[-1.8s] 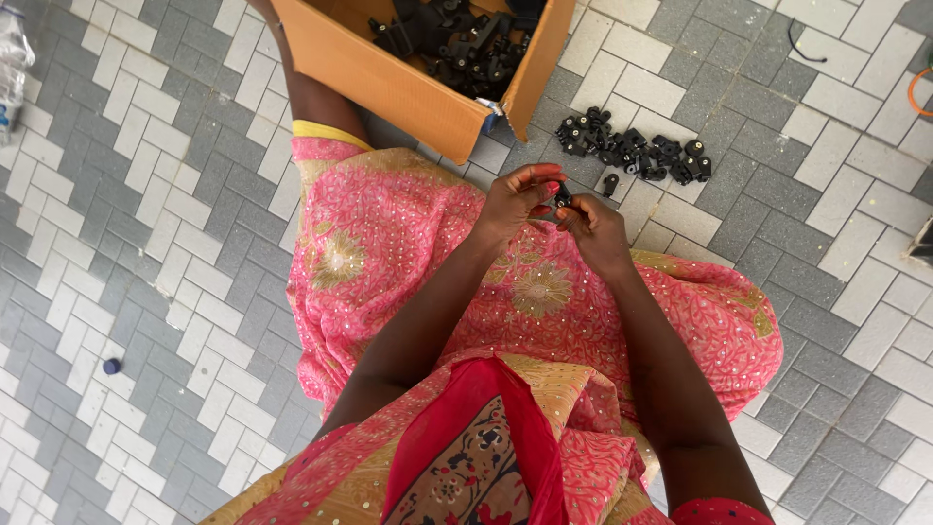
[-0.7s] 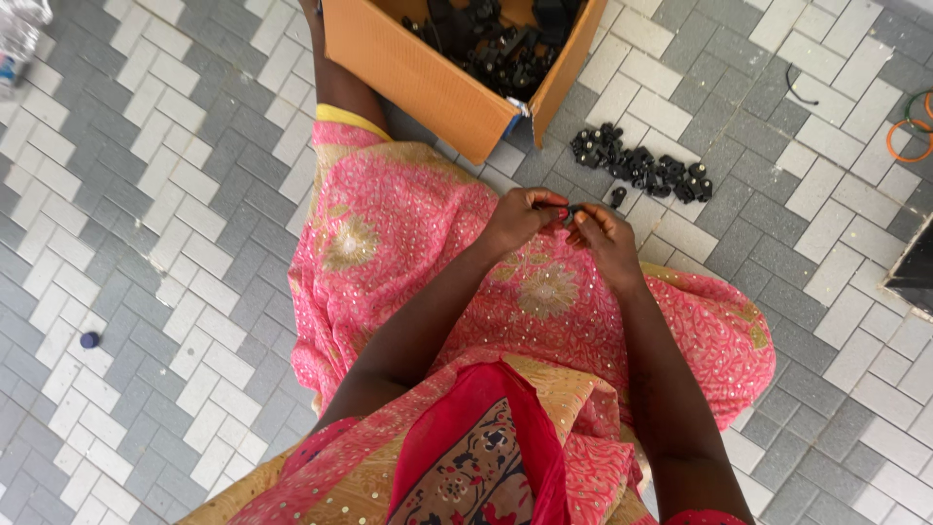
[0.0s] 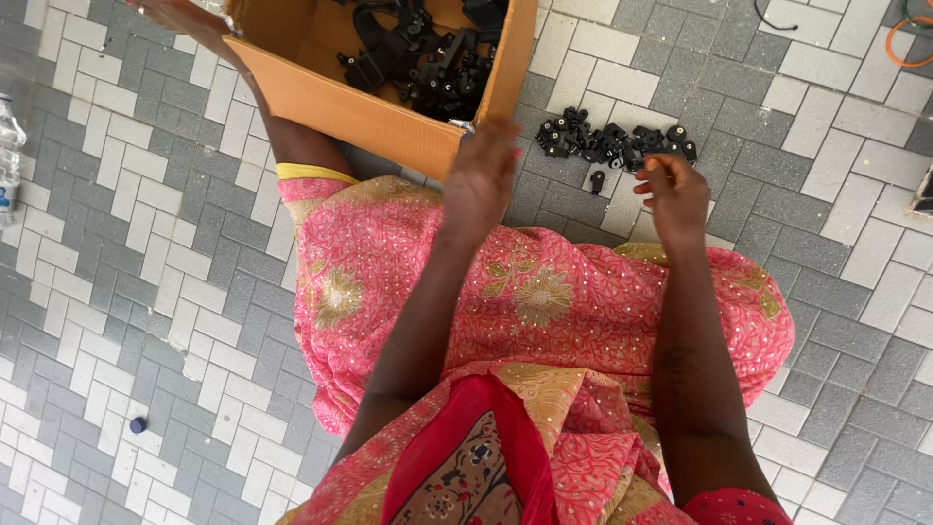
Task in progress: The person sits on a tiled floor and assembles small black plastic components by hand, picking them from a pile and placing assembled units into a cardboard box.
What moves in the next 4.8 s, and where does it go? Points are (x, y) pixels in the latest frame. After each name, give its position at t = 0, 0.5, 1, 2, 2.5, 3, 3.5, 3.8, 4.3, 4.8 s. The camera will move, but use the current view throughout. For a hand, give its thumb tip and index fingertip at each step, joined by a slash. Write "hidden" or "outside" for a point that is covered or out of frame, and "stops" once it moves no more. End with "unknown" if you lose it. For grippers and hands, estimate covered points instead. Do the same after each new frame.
small black plastic component: (553, 144) (555, 144) (550, 206) (545, 197) (542, 200) (543, 200) (551, 217) (472, 107) hidden hidden
small black plastic component: (596, 181) (596, 181) (596, 181) (596, 181) (596, 181) (596, 181) (596, 181) (596, 181) (597, 186) (558, 211)
left hand: (512, 152)/(514, 127) (558, 168)/(570, 150) (552, 201)/(558, 187) (524, 195)/(534, 189) (521, 195)/(532, 190) (523, 196)/(534, 190) (534, 207)/(544, 203) (462, 123)/(458, 103) (547, 234)/(555, 219) (534, 226)/(545, 221)
right hand: (653, 164)/(647, 162) (644, 152)/(640, 151) (610, 168)/(607, 163) (559, 208)/(567, 178) (563, 199)/(593, 173) (557, 195)/(589, 163) (574, 197)/(593, 174) (654, 172)/(667, 159) (603, 183)/(609, 173) (558, 216)/(554, 200)

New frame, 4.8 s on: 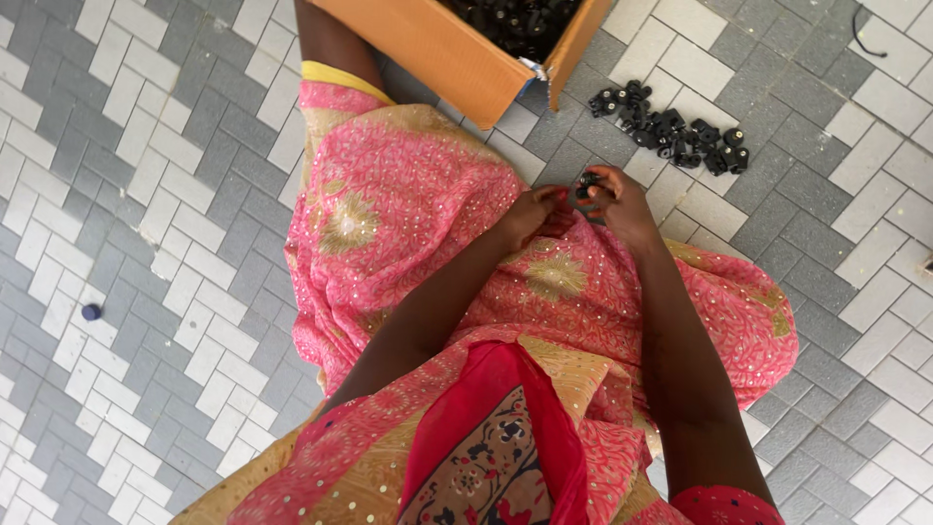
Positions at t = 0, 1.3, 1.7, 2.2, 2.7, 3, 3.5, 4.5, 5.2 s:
small black plastic component: (586, 185) (579, 209) (572, 203) (569, 157) hidden hidden hidden hidden hidden
small black plastic component: hidden hidden hidden hidden hidden hidden (643, 188) (630, 190) (572, 206)
pile of black plastic parts: (671, 131) (671, 131) (671, 131) (671, 131) (671, 131) (689, 122) (638, 122) stops
left hand: (563, 195)/(573, 192) (576, 225)/(583, 201) (575, 224)/(577, 193) (563, 171)/(562, 146) (576, 152)/(580, 126) (563, 215)/(560, 205) (560, 218)/(563, 201) (565, 221)/(562, 215) (562, 203)/(577, 189)
right hand: (591, 190)/(590, 172) (590, 199)/(583, 212) (580, 206)/(581, 203) (593, 190)/(587, 193) (824, 150)/(823, 143) (742, 145)/(781, 119) (688, 156)/(688, 142) (626, 193)/(637, 185) (583, 210)/(579, 202)

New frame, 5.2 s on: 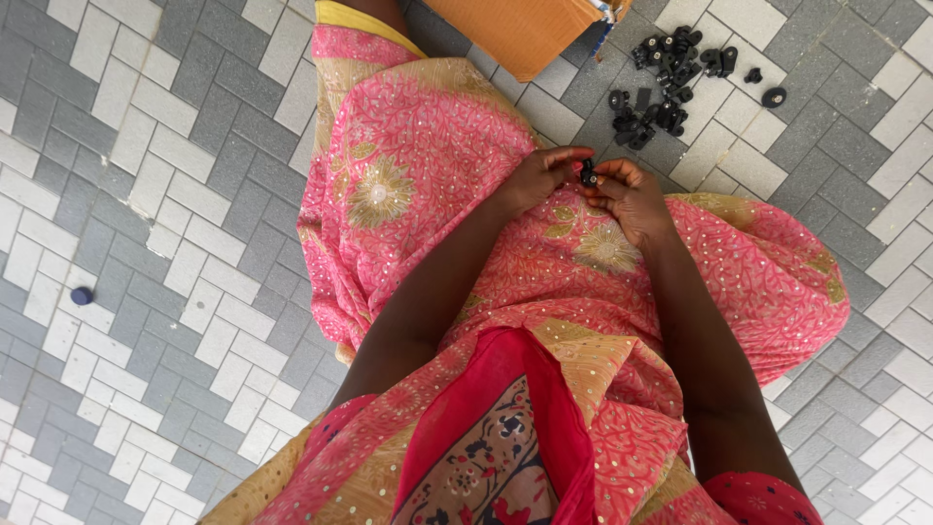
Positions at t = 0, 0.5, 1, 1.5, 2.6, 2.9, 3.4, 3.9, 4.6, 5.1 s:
small black plastic component: (588, 174) (580, 169) (574, 156) (573, 154) (568, 151) (568, 150) (581, 157) hidden hidden hidden
small black plastic component: (620, 101) (620, 101) (620, 101) (620, 101) (620, 101) (620, 101) (620, 101) (620, 101) (620, 117) (584, 160)
left hand: (576, 169)/(593, 154) (570, 169)/(580, 160) (562, 155)/(572, 147) (562, 154)/(571, 144) (558, 151)/(567, 142) (556, 148)/(565, 137) (572, 157)/(579, 141) outside (608, 128)/(641, 109) (568, 168)/(573, 152)
right hand: (599, 179)/(596, 170) (594, 182)/(590, 176) (599, 192)/(591, 165) (596, 190)/(591, 163) (598, 184)/(589, 174) (593, 185)/(578, 179) (730, 144)/(732, 127) (799, 145)/(807, 134) (754, 129)/(748, 119) (610, 178)/(607, 147)

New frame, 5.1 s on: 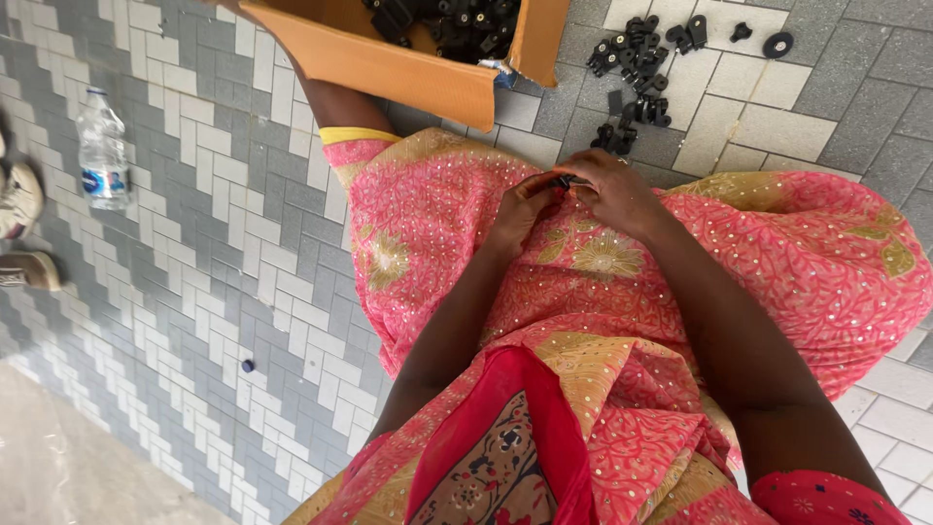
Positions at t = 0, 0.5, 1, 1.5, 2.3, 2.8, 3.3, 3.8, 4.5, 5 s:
small black plastic component: (563, 181) (586, 186) (590, 186) (587, 189) (578, 177) (574, 178) (587, 189) (592, 193) (579, 190) (581, 184)
left hand: (554, 193)/(559, 175) (575, 192)/(584, 183) (579, 196)/(589, 183) (575, 198)/(583, 182) (568, 191)/(576, 179) (562, 185)/(573, 184) (575, 197)/(584, 184) (576, 200)/(584, 186) (570, 205)/(575, 179) (565, 197)/(571, 175)
right hand: (574, 193)/(557, 168) (587, 184)/(585, 170) (585, 182)/(585, 177) (582, 177)/(584, 178) (566, 195)/(578, 183) (563, 195)/(574, 178) (580, 182)/(590, 194) (593, 178)/(591, 195) (578, 178)/(591, 199) (585, 170)/(584, 193)

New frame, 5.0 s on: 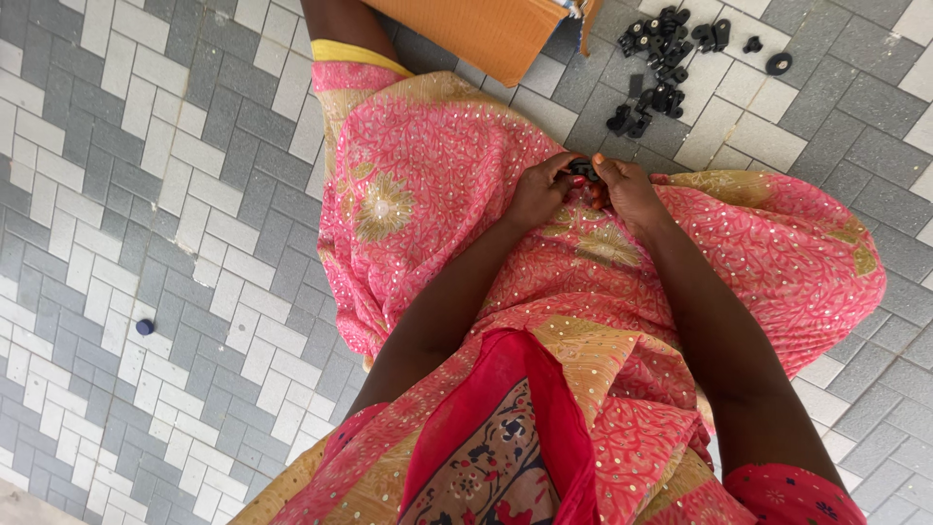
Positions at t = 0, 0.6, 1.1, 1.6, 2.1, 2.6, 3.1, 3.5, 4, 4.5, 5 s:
small black plastic component: (583, 169) outside hidden hidden hidden hidden hidden hidden hidden hidden hidden
small black plastic component: hidden hidden (679, 122) (658, 128) (602, 165) (597, 170) (609, 170) stops
left hand: (570, 180)/(580, 158) outside (600, 207)/(611, 169) (607, 188)/(594, 182) (592, 171)/(605, 151) (589, 165)/(598, 163) (603, 179)/(612, 166) (602, 187)/(612, 156) stops
right hand: (598, 156)/(590, 179) (704, 115)/(688, 125) (668, 127)/(677, 119) (658, 131)/(667, 114) (612, 167)/(610, 153) (610, 176)/(611, 161) (618, 159)/(615, 174) (618, 167)/(622, 165) (610, 177)/(619, 163) (612, 173)/(619, 160) (619, 168)/(621, 162)

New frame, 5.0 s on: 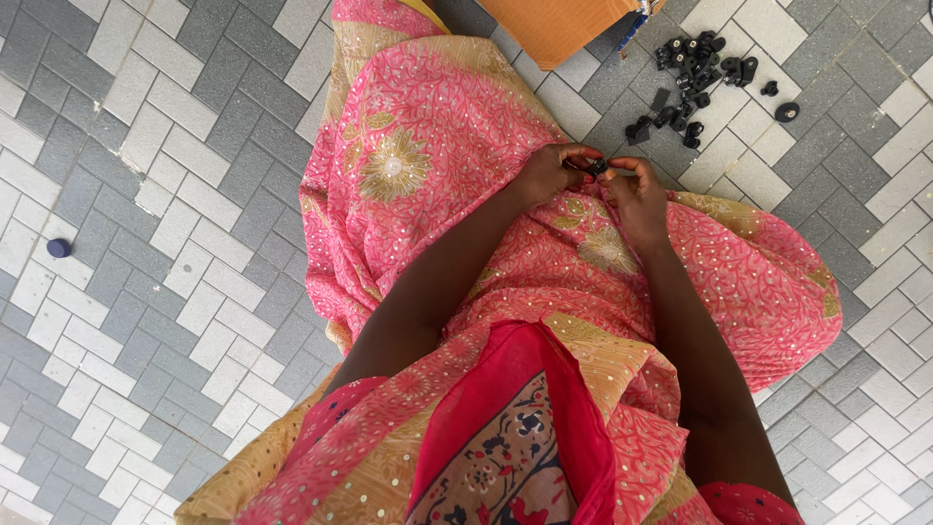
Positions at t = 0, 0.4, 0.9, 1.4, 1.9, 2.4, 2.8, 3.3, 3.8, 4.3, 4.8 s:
small black plastic component: (596, 166) (600, 172) (595, 169) (619, 147) hidden hidden hidden hidden hidden hidden hidden
small black plastic component: (637, 130) (637, 130) (637, 130) (637, 130) (637, 130) (631, 152) (595, 142) (584, 186) (593, 188) stops
left hand: (581, 183)/(599, 159) (582, 186)/(600, 162) (580, 183)/(599, 158) (605, 162)/(624, 129) outside (647, 182)/(667, 136) (605, 153)/(614, 132) (578, 198)/(587, 177) (585, 202)/(591, 172) stops
right hand: (612, 173)/(613, 167) (617, 166)/(609, 172) (609, 169)/(602, 172) (626, 151)/(612, 161) (730, 143)/(713, 144) (738, 137)/(721, 140) (709, 138)/(698, 140) (608, 182)/(611, 170) (613, 187)/(611, 178) (623, 176)/(613, 188) (626, 176)/(616, 181)

